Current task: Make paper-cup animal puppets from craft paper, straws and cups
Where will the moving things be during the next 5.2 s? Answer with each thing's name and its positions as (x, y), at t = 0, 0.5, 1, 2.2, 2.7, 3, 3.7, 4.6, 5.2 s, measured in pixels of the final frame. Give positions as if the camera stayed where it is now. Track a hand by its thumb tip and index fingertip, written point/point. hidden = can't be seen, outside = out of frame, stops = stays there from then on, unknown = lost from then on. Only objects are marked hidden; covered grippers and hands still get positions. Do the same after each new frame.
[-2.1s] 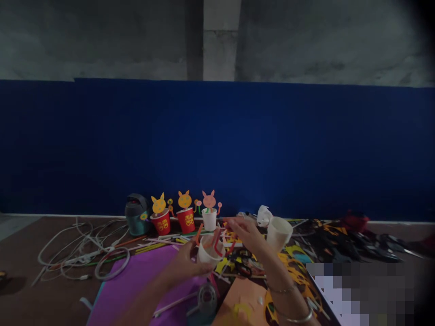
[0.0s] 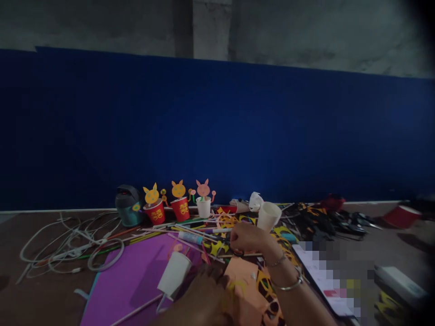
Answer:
peach craft paper sheet: (243, 290) (231, 292) (228, 290) (215, 266) (215, 263) (218, 282) (216, 296) (228, 302) (228, 302)
clear tape roll: (204, 275) (204, 275) (204, 275) (204, 275) (204, 275) (204, 275) (204, 275) (228, 276) (238, 291)
peach paper scrap with cut-out holes: (268, 294) (268, 294) (268, 294) (268, 294) (235, 316) (255, 305) (272, 281) stops
left hand: outside/(232, 283) outside/(262, 323) outside/(249, 315) (212, 280)/(220, 275) (210, 284)/(220, 272) (218, 309)/(230, 292) outside/(226, 314) (231, 294)/(238, 284) (235, 306)/(234, 281)
right hand: (236, 244)/(238, 249) (240, 187)/(230, 191) unknown

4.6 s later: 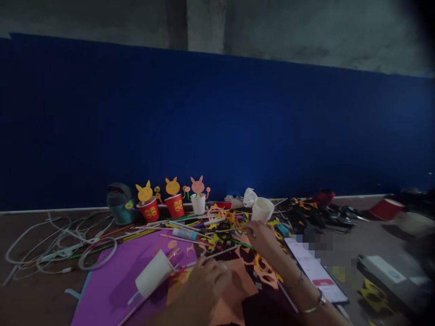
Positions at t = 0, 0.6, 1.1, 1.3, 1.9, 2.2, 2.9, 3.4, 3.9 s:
clear tape roll: (220, 271) (229, 282) (224, 271) (223, 267) (227, 267) (229, 252) (232, 262) (236, 250) (236, 241)
white marker with purple end: hidden hidden hidden hidden hidden (247, 255) (244, 261) (256, 247) (252, 250)
left hand: (224, 287)/(231, 277) (228, 299)/(227, 276) (221, 295)/(224, 266) (219, 292)/(228, 280) (216, 294)/(229, 279) (223, 260)/(226, 266) (227, 283)/(227, 265) (226, 283)/(231, 260) (233, 284)/(229, 259)
right hand: (249, 229)/(243, 229) (233, 224)/(229, 226) (213, 218)/(209, 214) (220, 221)/(218, 219) unknown

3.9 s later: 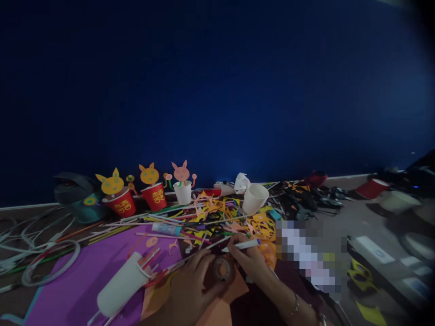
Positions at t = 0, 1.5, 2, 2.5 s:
white marker with purple end: (243, 245) (211, 238) (211, 240) (226, 237)
right hand: (229, 244)/(231, 250) (209, 241)/(216, 247) (210, 243)/(216, 249) (221, 239)/(225, 244)

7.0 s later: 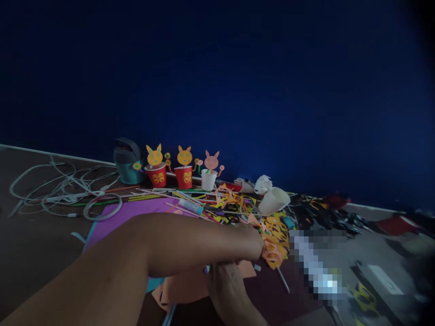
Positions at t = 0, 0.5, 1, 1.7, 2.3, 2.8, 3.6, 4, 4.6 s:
clear tape roll: hidden hidden hidden hidden (226, 253) (226, 259) (217, 255) (215, 253) (215, 250)
white marker with purple end: (207, 269) (217, 283) (244, 273) (280, 258) (266, 271) (266, 273) (256, 241) (238, 232) (235, 233)
right hand: (219, 266)/(212, 259) (225, 291)/(215, 271) unknown

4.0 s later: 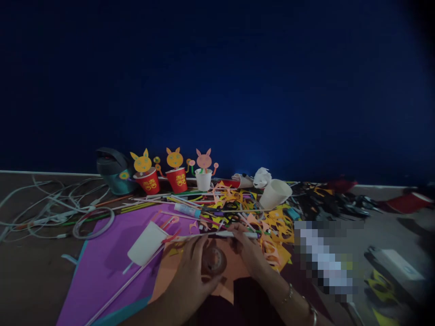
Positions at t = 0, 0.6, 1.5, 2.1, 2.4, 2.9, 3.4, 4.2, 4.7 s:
white marker with purple end: (238, 235) (235, 236) (234, 252) (228, 265) (229, 266) (222, 246) (207, 240) (223, 260) (241, 236)
left hand: (213, 271)/(209, 236) (211, 267)/(213, 244) (212, 263)/(212, 251) (210, 263)/(214, 251) (210, 263)/(214, 250) (215, 263)/(211, 249) (210, 267)/(208, 250) (210, 266)/(209, 252) (211, 269)/(210, 252)
right hand: (233, 229)/(230, 234) (230, 236)/(228, 237) (227, 253)/(224, 255) (222, 266)/(218, 269) (222, 265)/(216, 265) (220, 249)/(217, 252) (210, 254)/(217, 257) (217, 262)/(212, 264) (231, 232)/(225, 230)

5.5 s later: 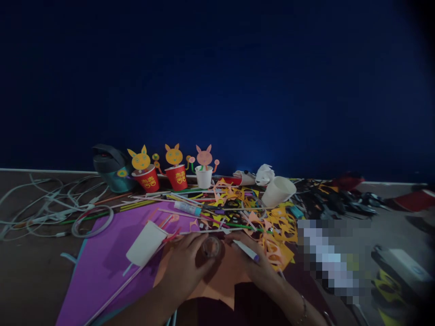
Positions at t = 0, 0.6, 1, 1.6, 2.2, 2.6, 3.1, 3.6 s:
white marker with purple end: (245, 249) (240, 252) (242, 253) (238, 248) (236, 248) (240, 241) (230, 261) (225, 267)
left hand: (211, 255)/(211, 236) (210, 254)/(211, 236) (207, 262)/(209, 240) (212, 263)/(207, 239) (212, 261)/(207, 240) (210, 261)/(209, 242) (208, 264)/(208, 241) (207, 263)/(210, 243)
right hand: (234, 244)/(226, 240) (234, 249)/(223, 244) (235, 251)/(224, 242) (236, 250)/(224, 240) (236, 249)/(225, 241) (237, 246)/(229, 232) (225, 258)/(223, 261) (219, 261)/(216, 264)

